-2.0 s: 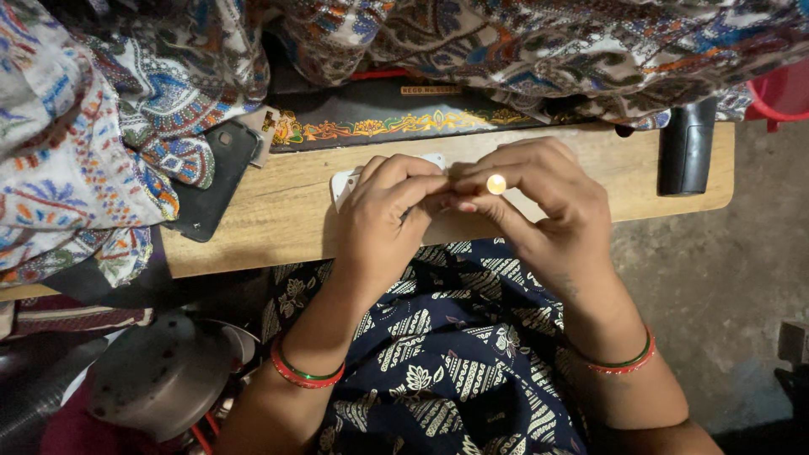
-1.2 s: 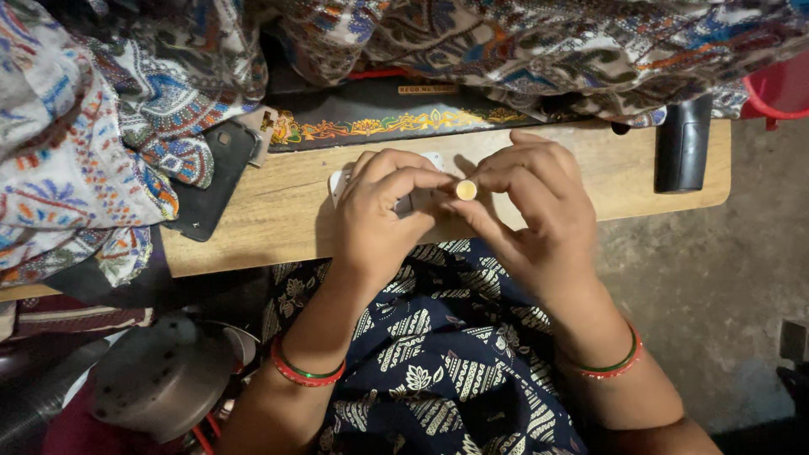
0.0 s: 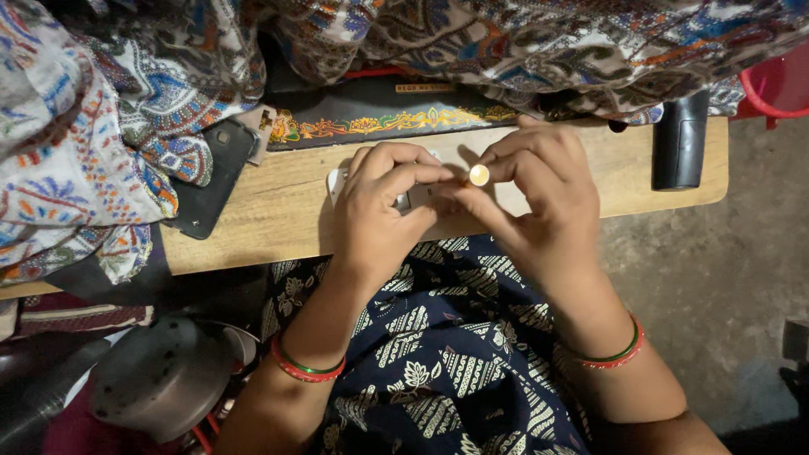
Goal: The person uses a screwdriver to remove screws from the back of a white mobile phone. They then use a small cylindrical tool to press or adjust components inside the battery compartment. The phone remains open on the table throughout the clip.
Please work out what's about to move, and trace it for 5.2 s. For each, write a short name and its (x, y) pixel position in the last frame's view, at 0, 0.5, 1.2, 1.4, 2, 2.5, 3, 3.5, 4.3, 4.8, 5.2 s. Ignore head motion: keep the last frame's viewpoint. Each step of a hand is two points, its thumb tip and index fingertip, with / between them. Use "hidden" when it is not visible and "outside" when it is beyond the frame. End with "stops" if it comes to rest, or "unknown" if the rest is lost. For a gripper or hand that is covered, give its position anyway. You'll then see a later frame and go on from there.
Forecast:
gold precision screwdriver: (466, 179) (469, 178) (460, 190) (458, 196) (462, 187) (457, 195) (465, 185) (461, 185) (573, 152) (412, 184) (259, 227)
left hand: (434, 207)/(443, 176) (436, 206)/(445, 172) (422, 212)/(438, 181) (424, 213)/(439, 187) (429, 208)/(444, 178) (430, 205)/(445, 184) (428, 206)/(444, 180) (429, 206)/(445, 180) (404, 176)/(415, 156) (433, 288)/(438, 282) (418, 263)/(417, 247)
right hand: (453, 190)/(487, 177) (453, 193)/(468, 174) (456, 202)/(469, 186) (449, 205)/(464, 184) (455, 198)/(469, 184) (469, 199)/(452, 178) (448, 195)/(480, 176) (476, 189)/(468, 173) (588, 147)/(592, 141) (426, 195)/(418, 182) (278, 236)/(274, 215)

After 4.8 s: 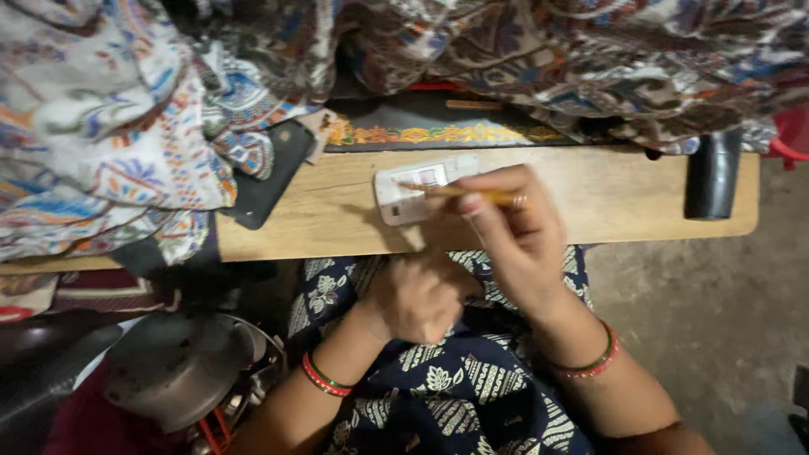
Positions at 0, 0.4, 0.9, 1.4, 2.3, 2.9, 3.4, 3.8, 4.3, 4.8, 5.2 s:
gold precision screwdriver: (461, 193) (305, 220) (290, 223) (309, 208) (552, 182) (550, 167) (549, 167) (550, 167) (548, 165) (563, 167) (557, 176)
white mobile phone: (427, 190) (427, 190) (427, 190) (427, 190) (434, 179) stops
left hand: (460, 295)/(467, 290) (438, 271)/(438, 256) (438, 267)/(438, 249) (440, 271)/(438, 249) (462, 197)/(460, 178) (473, 194)/(475, 171) (469, 193)/(482, 167) (467, 191)/(484, 164) (465, 196)/(485, 166) (460, 193)/(479, 160) (459, 193)/(475, 159)
right hand: (474, 204)/(466, 192) (323, 230)/(320, 210) (306, 237)/(303, 214) (324, 219)/(320, 202) (586, 175)/(563, 185) (582, 155)/(560, 169) (580, 156)/(559, 172) (579, 155)/(557, 169) (576, 151)/(556, 170) (592, 157)/(573, 166) (575, 175)/(574, 166)

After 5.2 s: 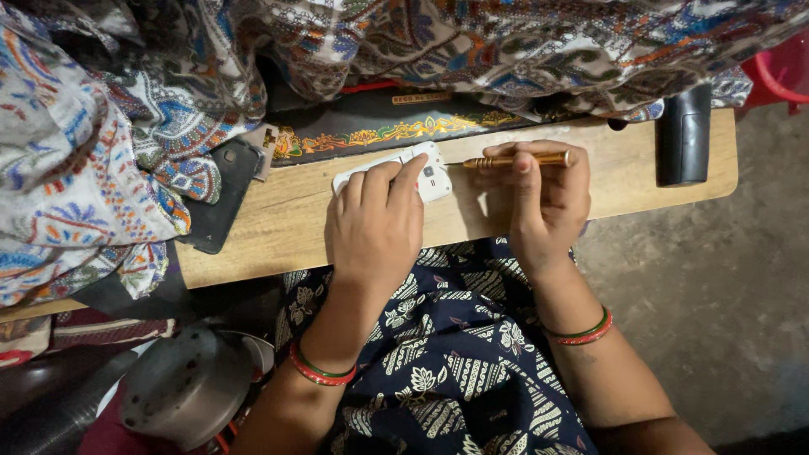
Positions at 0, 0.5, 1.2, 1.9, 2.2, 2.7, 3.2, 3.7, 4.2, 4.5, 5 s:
left hand: (413, 192)/(420, 156) (414, 191)/(421, 155) (414, 191)/(425, 157) (421, 195)/(435, 166) (416, 193)/(423, 166) stops
right hand: (526, 157)/(525, 148) (507, 157)/(510, 148) (509, 157)/(512, 148) (527, 141)/(524, 137) (532, 139)/(527, 133) (519, 150)/(517, 141) stops

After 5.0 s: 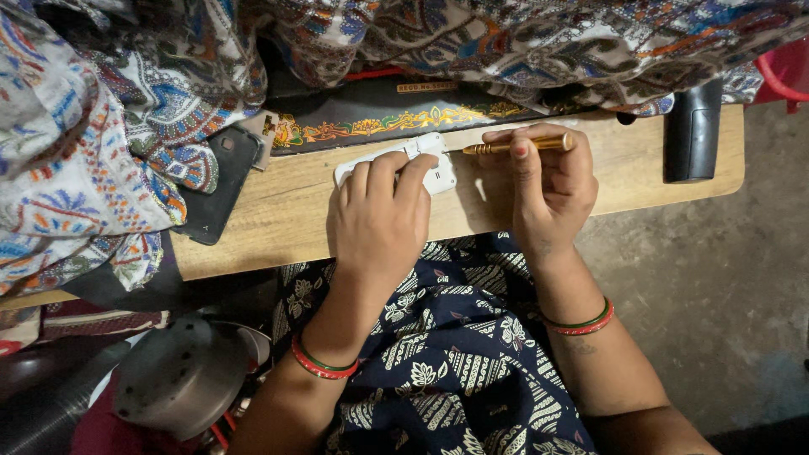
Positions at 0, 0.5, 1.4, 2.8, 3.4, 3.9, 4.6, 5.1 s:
gold precision screwdriver: (508, 147) (508, 144) (506, 149) (486, 141) (510, 123) (504, 120) stops
left hand: (420, 186)/(428, 156) (419, 185)/(429, 157) (419, 184)/(432, 149) (407, 142)/(415, 114) (445, 196)/(406, 132) (441, 200)/(409, 134) (446, 193)/(436, 145) (443, 191)/(435, 147)
right hand: (523, 141)/(523, 137) (522, 140)/(523, 133) (519, 145)/(521, 139) (492, 131)/(509, 129) (532, 100)/(541, 110) (522, 94)/(532, 110) stops

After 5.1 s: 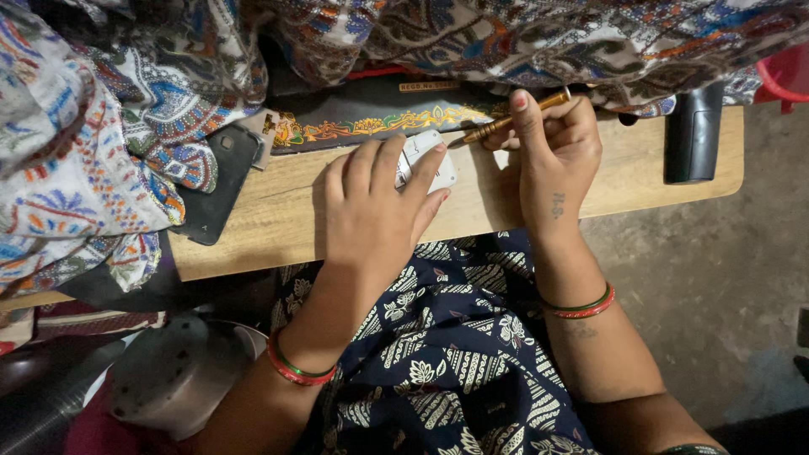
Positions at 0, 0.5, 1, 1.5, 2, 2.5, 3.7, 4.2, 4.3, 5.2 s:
gold precision screwdriver: (508, 120) (517, 120) (506, 138) (502, 143) (482, 138) (455, 123) (457, 124) (473, 136) (470, 142) (457, 124)
left hand: (444, 192)/(437, 148) (443, 194)/(429, 144) (445, 197)/(426, 144) (445, 196)/(426, 143) (434, 190)/(426, 144) (435, 158)/(442, 131) (428, 147)/(434, 125) (422, 159)/(430, 131) (417, 155)/(428, 129) (423, 153)/(443, 128)
right hand: (521, 96)/(531, 115) (541, 96)/(544, 108) (516, 129)/(539, 137) (512, 136)/(529, 139) (474, 134)/(490, 126) (441, 142)/(475, 113) (435, 132)/(483, 130) (438, 142)/(465, 131) (421, 152)/(456, 135) (457, 139)/(483, 85)

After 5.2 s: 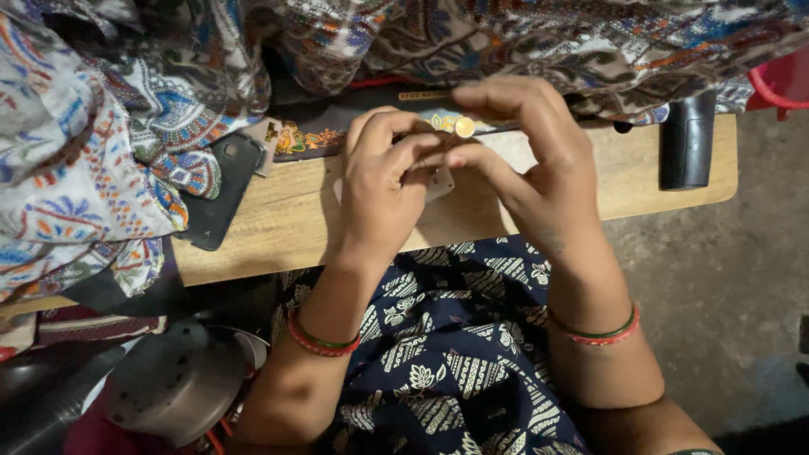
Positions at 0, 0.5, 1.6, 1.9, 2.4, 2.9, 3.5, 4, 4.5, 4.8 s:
gold precision screwdriver: (450, 136) (439, 143) (454, 142) (445, 136) (533, 122) (537, 116) (550, 117) (550, 118) (548, 124) (547, 127)
white mobile phone: (393, 177) (390, 179) (391, 179) (392, 178) (375, 189) (379, 200) (396, 213) (365, 186) (368, 191) (370, 191)
left hand: (419, 163)/(437, 139) (437, 160)/(431, 137) (440, 165)/(437, 141) (427, 156)/(429, 137) (453, 182)/(408, 111) (434, 233)/(415, 176) (442, 247)/(364, 184) (365, 227)/(359, 152) (390, 225)/(377, 149) (408, 219)/(395, 152)
right hand: (449, 152)/(473, 100) (438, 149)/(460, 132) (450, 158)/(446, 114) (437, 147)/(453, 125) (564, 106)/(564, 98) (597, 119)/(570, 104) (615, 113)/(567, 104) (586, 116)/(566, 112) (588, 112)/(559, 117) (584, 113)/(558, 118)

